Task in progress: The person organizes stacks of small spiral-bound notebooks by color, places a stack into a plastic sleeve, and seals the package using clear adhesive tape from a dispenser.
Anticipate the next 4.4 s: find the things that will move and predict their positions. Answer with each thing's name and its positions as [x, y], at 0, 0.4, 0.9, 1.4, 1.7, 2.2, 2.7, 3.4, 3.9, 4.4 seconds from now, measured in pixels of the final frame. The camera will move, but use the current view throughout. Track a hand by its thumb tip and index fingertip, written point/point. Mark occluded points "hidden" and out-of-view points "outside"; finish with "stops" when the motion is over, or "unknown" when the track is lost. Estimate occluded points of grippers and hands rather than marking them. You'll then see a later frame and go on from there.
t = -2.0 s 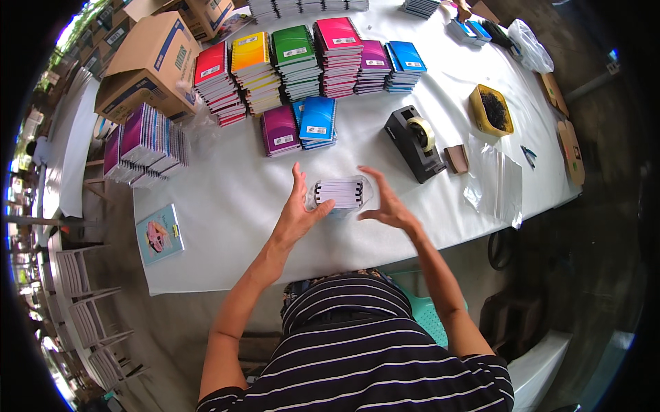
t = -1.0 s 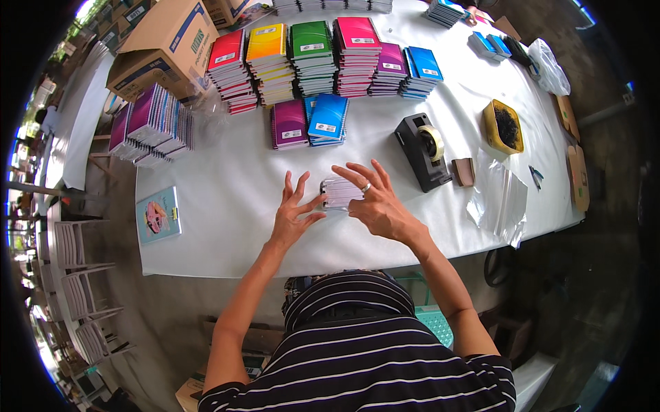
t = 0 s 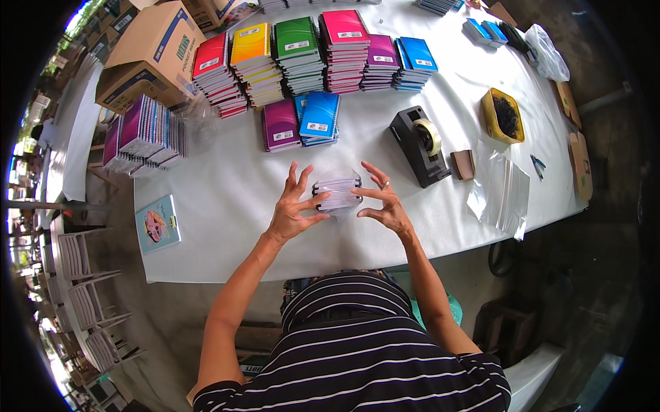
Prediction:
plastic-wrapped notebook bundle with purple cover: [337, 195] [338, 192] [339, 193] [339, 198] [338, 195] [338, 195] [336, 196] [348, 199] [346, 224] [138, 122]
left hand: [326, 219]/[331, 198] [330, 209]/[335, 196] [332, 193]/[336, 174] [325, 214]/[341, 187] [319, 216]/[341, 190] [318, 213]/[342, 189] [318, 214]/[340, 190] [345, 200]/[350, 173] [329, 213]/[333, 187] [94, 165]/[93, 161]
right hand: [355, 221]/[351, 194] [349, 208]/[350, 198] [347, 192]/[347, 180] [354, 196]/[346, 190] [375, 202]/[354, 202] [447, 165]/[442, 169] [423, 184]/[420, 187] [345, 213]/[345, 222] [354, 221]/[359, 207] [139, 113]/[160, 101]

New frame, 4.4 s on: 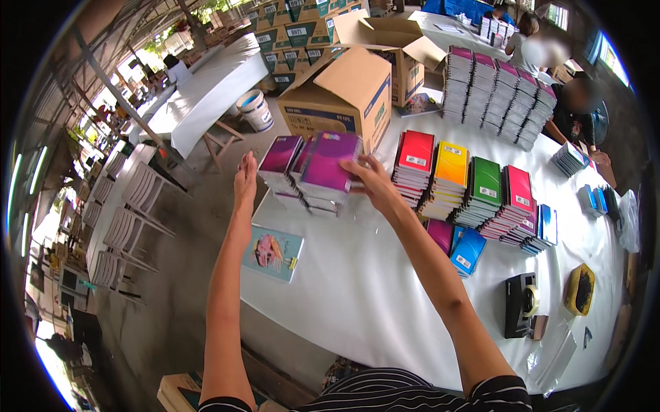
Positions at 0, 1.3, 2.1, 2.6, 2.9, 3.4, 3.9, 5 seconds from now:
plastic-wrapped notebook bundle with purple cover: [330, 165] [308, 148] stops
clear plastic wrapping sheet: hidden [444, 264] [444, 334] [438, 341] [434, 337] [444, 339] [448, 336] [437, 335]
left hand: [252, 159]/[249, 153] [389, 273]/[382, 247] [427, 353]/[447, 347] [377, 326]/[403, 331] [406, 336]/[421, 327] [466, 343]/[480, 328] [463, 343]/[480, 324] [469, 337]/[488, 310]
right hand: [344, 162]/[355, 158] [474, 286]/[466, 284] [485, 372]/[491, 369] [469, 358]/[474, 351] [473, 358]/[477, 351] [509, 325]/[528, 323] [497, 324]/[516, 325] [496, 321]/[513, 324]

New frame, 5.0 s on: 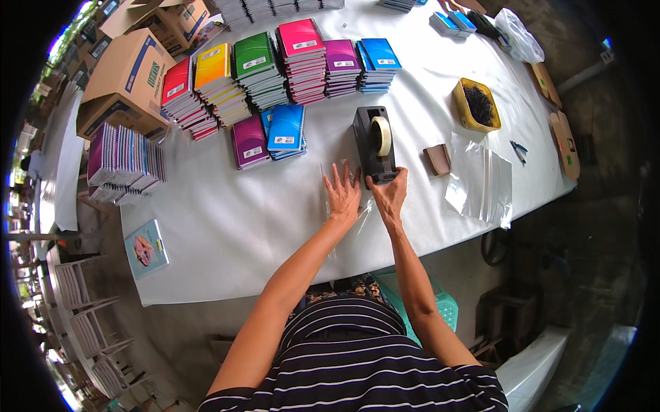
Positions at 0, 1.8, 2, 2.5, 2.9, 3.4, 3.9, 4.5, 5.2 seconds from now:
stack of assorted-color spiral notebooks: hidden [260, 151] [246, 179] [228, 187] [226, 188] [235, 169] [265, 129] [242, 134] [219, 146]
left hand: [358, 207]/[357, 170] [239, 140]/[256, 134] [230, 167]/[249, 165] [217, 183]/[233, 174] [210, 183]/[224, 178] [226, 168]/[236, 161] [227, 122]/[258, 117] [224, 131]/[236, 126] [186, 148]/[217, 135]
right hand: [369, 176]/[396, 169] [299, 130]/[308, 118] [291, 116]/[287, 103] [257, 156]/[248, 139] [269, 172]/[254, 152] [259, 188]/[241, 180] [296, 28]/[294, 23] [261, 75]/[252, 62] [229, 95]/[209, 88]

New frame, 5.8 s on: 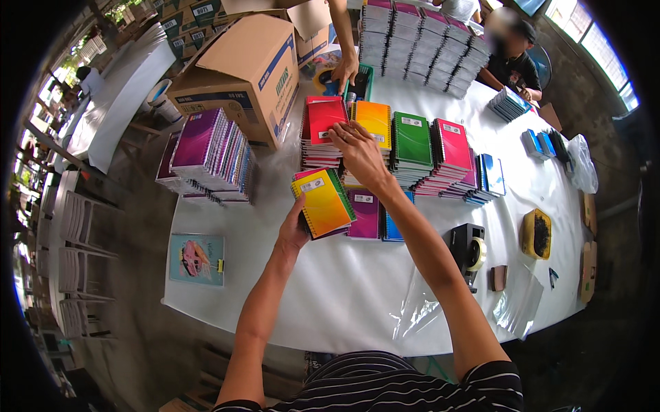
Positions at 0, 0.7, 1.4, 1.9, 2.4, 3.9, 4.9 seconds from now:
stack of assorted-color spiral notebooks: [324, 203] [413, 212] [368, 211] [361, 222] [410, 243] [412, 318] [412, 321]
left hand: [301, 194]/[316, 191] [382, 196]/[391, 196] [335, 200]/[355, 194] [331, 202]/[351, 191] [373, 227]/[392, 229] [386, 324]/[389, 286] [380, 323]/[390, 292]
right hand: [343, 149]/[332, 130] [461, 167]/[458, 151] [334, 147]/[326, 126] [379, 176]/[372, 174] [494, 173]/[508, 173] [391, 329]/[416, 295] [396, 324]/[417, 299]

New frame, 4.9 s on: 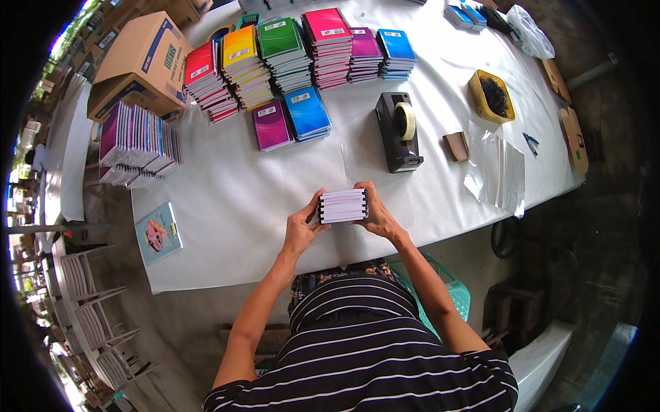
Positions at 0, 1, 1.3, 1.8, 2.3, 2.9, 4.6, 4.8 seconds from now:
stack of assorted-color spiral notebooks: [342, 206] [343, 185] [341, 187] [341, 187] [333, 187] stops
left hand: [328, 226]/[322, 188] [325, 183]/[322, 182] [312, 202]/[311, 182] [313, 183]/[301, 161] [340, 188]/[305, 165] [328, 188]/[304, 167] [304, 167]/[315, 150] [322, 186]/[348, 159]
right hand: [348, 223]/[356, 187] [358, 185]/[368, 182] [400, 178]/[394, 160] [387, 199]/[397, 194] [341, 228]/[335, 223] [360, 215]/[342, 208] [325, 209]/[329, 209] [327, 209]/[330, 208]

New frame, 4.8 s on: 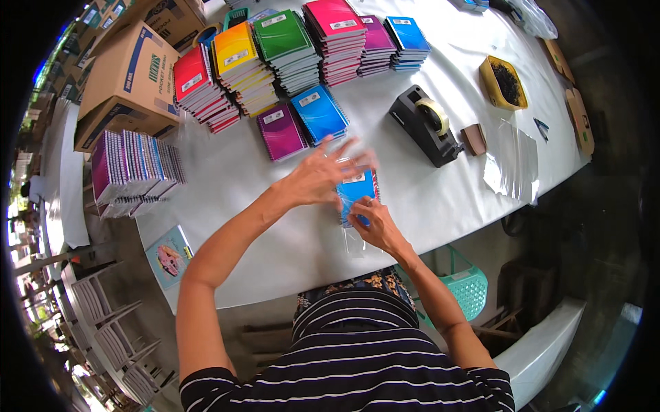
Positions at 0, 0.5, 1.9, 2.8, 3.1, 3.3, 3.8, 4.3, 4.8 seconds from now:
clear plastic wrapping sheet: [357, 201] [359, 202] [356, 204] [362, 204] [361, 203] [363, 200] [369, 205] [379, 201] [370, 203]
stack of assorted-color spiral notebooks: [357, 197] [361, 195] [357, 196] [361, 197] [360, 196] [362, 195] [371, 201] [378, 200] [370, 198]
left hand: [343, 197]/[370, 167] [352, 192]/[367, 194] [345, 198]/[386, 155] [356, 191]/[391, 151] [355, 193]/[384, 150] [352, 166]/[329, 133] [352, 225]/[333, 180] [350, 214]/[346, 188] [358, 222]/[364, 203]
right hand: [351, 220]/[353, 219] [376, 223]/[363, 217] [465, 150]/[464, 154] [364, 205]/[372, 198] [361, 204]/[376, 195] [365, 203]/[385, 183] [373, 216]/[384, 173] [408, 218]/[411, 201] [376, 233]/[382, 197]

